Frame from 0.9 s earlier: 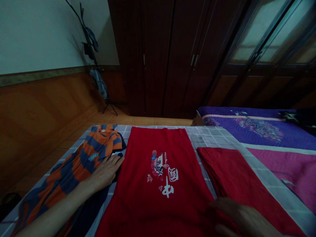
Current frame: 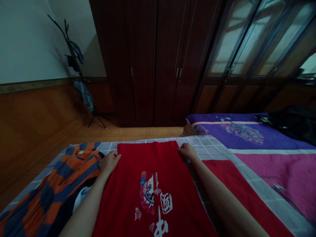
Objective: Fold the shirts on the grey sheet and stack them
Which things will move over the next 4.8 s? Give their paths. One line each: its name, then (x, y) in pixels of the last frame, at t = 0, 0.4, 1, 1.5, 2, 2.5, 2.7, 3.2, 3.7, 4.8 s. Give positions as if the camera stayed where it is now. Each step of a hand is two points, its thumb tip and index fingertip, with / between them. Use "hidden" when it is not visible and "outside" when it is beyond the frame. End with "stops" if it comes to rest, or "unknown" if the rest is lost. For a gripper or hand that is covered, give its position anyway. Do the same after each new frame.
left hand: (121, 154)/(118, 156) (117, 152)/(116, 150) (117, 154)/(122, 149) (117, 154)/(118, 143) (122, 156)/(124, 153) (118, 152)/(119, 141) (119, 154)/(121, 144) (128, 157)/(126, 149) (142, 147)/(143, 142) (105, 223)/(108, 201)
right hand: (178, 149)/(181, 150) (179, 144)/(180, 147) (178, 146)/(177, 147) (179, 146)/(176, 143) (174, 152)/(171, 147) (177, 147)/(172, 139) (177, 149)/(173, 141) (168, 153)/(169, 143) stops

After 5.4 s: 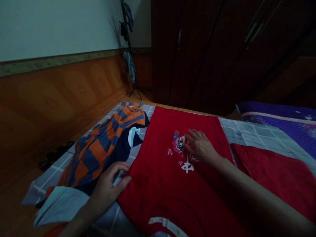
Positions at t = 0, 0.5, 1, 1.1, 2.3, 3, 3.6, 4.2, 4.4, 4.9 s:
red T-shirt with white printed characters: (182, 161) (182, 162) (181, 162) (181, 162) (182, 161) (183, 163) (185, 160) (181, 159) (181, 158) (176, 157)
left hand: (130, 179)/(130, 173) (105, 162)/(109, 160) (114, 168)/(113, 162) (115, 167)/(113, 162) (116, 197)/(118, 206) (161, 204)/(180, 188) outside/(229, 234) outside outside (201, 193)/(214, 199)
right hand: (184, 144)/(184, 136) (133, 233)/(131, 197) (114, 217)/(119, 176) (114, 220)/(118, 180) (143, 210)/(140, 179) (278, 236)/(271, 219) outside outside outside (229, 231)/(218, 209)

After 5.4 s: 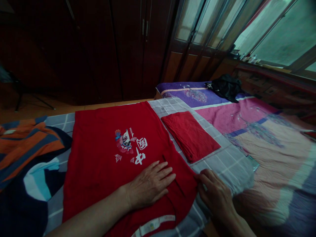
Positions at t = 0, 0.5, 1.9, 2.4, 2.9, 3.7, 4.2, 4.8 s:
red T-shirt with white printed characters: (126, 157) (126, 157) (128, 158) (128, 158) (130, 162) (132, 172) (132, 180) (128, 151)
left hand: (168, 191)/(176, 177) (166, 187)/(173, 173) (163, 184)/(168, 174) unknown
right hand: (200, 180)/(194, 180) (193, 161)/(187, 158) (173, 181)/(170, 160) (204, 190)/(185, 183) (196, 181)/(184, 182) unknown

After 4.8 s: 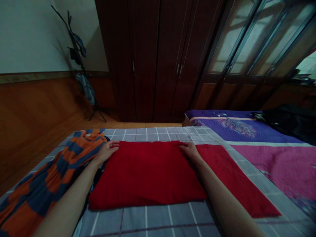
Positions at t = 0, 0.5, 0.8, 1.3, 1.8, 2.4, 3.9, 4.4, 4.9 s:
left hand: (120, 146)/(119, 143) (121, 146)/(120, 141) (118, 144)/(118, 142) (120, 147)/(116, 148) (118, 141)/(117, 144) (115, 141)/(114, 144) (99, 198)/(100, 188) (141, 185)/(145, 171) (141, 177)/(143, 160)
right hand: (178, 146)/(179, 148) (182, 144)/(180, 144) (183, 146)/(180, 145) (180, 147)/(181, 148) (178, 141)/(180, 147) (179, 140)/(181, 141) (197, 182)/(194, 172) (154, 188)/(150, 174) (152, 181)/(155, 163)

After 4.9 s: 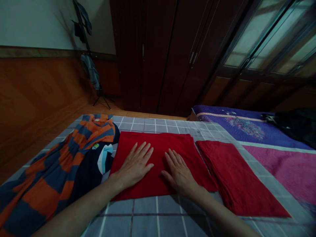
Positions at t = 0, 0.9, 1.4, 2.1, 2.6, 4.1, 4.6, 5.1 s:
red T-shirt with white printed characters: (159, 162) (159, 162) (159, 162) (154, 163) (153, 162) (135, 160) stops
left hand: (151, 166)/(153, 150) (141, 152)/(140, 140) (142, 153)/(138, 139) (141, 196)/(151, 174) (126, 155)/(130, 148) (116, 157)/(123, 142) (128, 138)/(126, 131) (123, 140)/(118, 130)
right hand: (162, 171)/(164, 154) (159, 144)/(162, 134) (186, 159)/(190, 148) (209, 182)/(210, 186) (199, 173)/(203, 174) (133, 197)/(119, 184) (158, 186)/(149, 175) (162, 189)/(154, 185)

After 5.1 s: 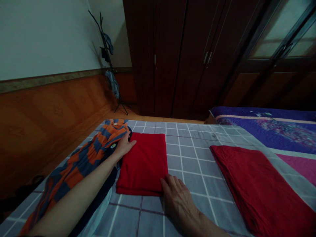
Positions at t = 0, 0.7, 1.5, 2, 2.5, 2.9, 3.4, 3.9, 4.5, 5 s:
red T-shirt with white printed characters: (144, 162) (145, 161) (146, 162) (153, 178) stops
left hand: (135, 142)/(132, 133) (124, 174)/(122, 159) (126, 179)/(122, 169) (126, 192)/(125, 176) (173, 219)/(184, 210) (169, 223)/(180, 204) (169, 222)/(181, 202) (156, 195)/(163, 172) (154, 153)/(155, 143) (160, 148)/(162, 143)
right hand: (169, 192)/(161, 186) (169, 190)/(164, 191) (166, 182)/(166, 167) (182, 198)/(176, 181) (164, 199)/(155, 180) (162, 161)/(160, 148) (166, 166)/(166, 150) (159, 223)/(161, 171) (159, 222)/(157, 177) (158, 220)/(157, 177)

